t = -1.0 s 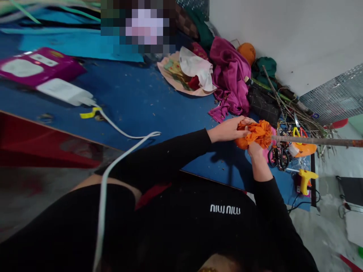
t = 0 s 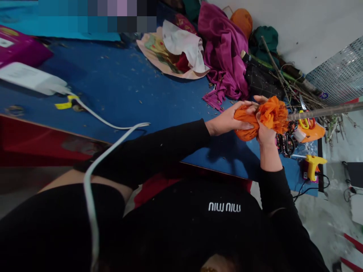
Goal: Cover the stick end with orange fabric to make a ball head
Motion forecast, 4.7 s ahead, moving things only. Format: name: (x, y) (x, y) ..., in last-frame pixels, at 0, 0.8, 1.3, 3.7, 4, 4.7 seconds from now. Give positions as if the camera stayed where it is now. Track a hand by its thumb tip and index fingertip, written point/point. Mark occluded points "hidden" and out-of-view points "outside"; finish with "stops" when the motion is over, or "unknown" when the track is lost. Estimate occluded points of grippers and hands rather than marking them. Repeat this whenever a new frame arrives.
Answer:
stick with orange fabric ball head: (272, 116) (269, 111) (275, 111) (264, 124) (264, 121) (292, 137)
left hand: (254, 128)/(252, 110) (252, 117)/(245, 114) (255, 114)/(249, 108) (252, 108)/(244, 124) (249, 106)/(244, 121) (241, 121)/(244, 101)
right hand: (255, 109)/(251, 109) (263, 107)/(251, 109) unknown

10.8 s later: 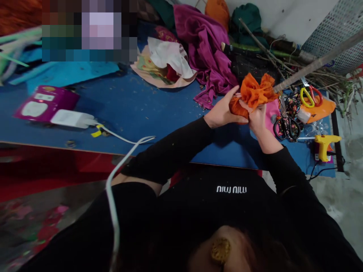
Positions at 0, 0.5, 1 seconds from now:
stick with orange fabric ball head: (258, 92) (252, 102) (262, 93)
left hand: (250, 122)/(248, 93) (247, 125)/(251, 115) (251, 125)/(249, 97)
right hand: (239, 100)/(242, 101) (244, 107)/(248, 98) (258, 91)/(255, 104)

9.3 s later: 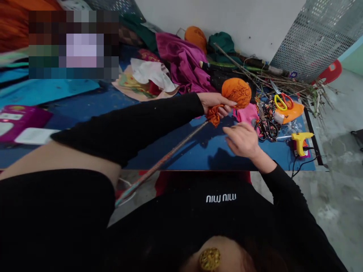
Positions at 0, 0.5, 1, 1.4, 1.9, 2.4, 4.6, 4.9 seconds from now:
stick with orange fabric ball head: (214, 114) (202, 70) (208, 93) (200, 114) (201, 115) (200, 116) (201, 116) (204, 112)
left hand: (243, 106)/(230, 109) (236, 69)/(227, 61) (233, 111)/(230, 110) (223, 117)/(221, 118) (223, 117)/(221, 116) (223, 118)/(221, 117) (227, 122)/(225, 121) (227, 122)/(225, 119)
right hand: (228, 134)/(222, 127) (238, 121)/(238, 119) (257, 112)/(253, 107) (223, 110)/(228, 111) (230, 107)/(230, 104) (223, 104)/(225, 110) (226, 108)/(227, 113) (230, 103)/(229, 111)

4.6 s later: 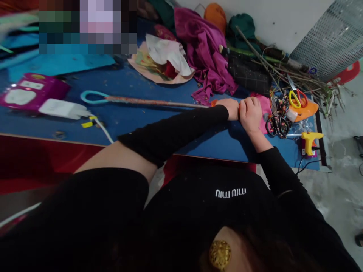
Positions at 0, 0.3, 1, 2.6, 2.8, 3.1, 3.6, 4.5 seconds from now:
stick with orange fabric ball head: (214, 105) (217, 102) (318, 0) (326, 24) outside outside outside outside
right hand: (241, 100)/(240, 105) (246, 95)/(243, 103) (262, 88)/(259, 64) outside outside outside outside outside

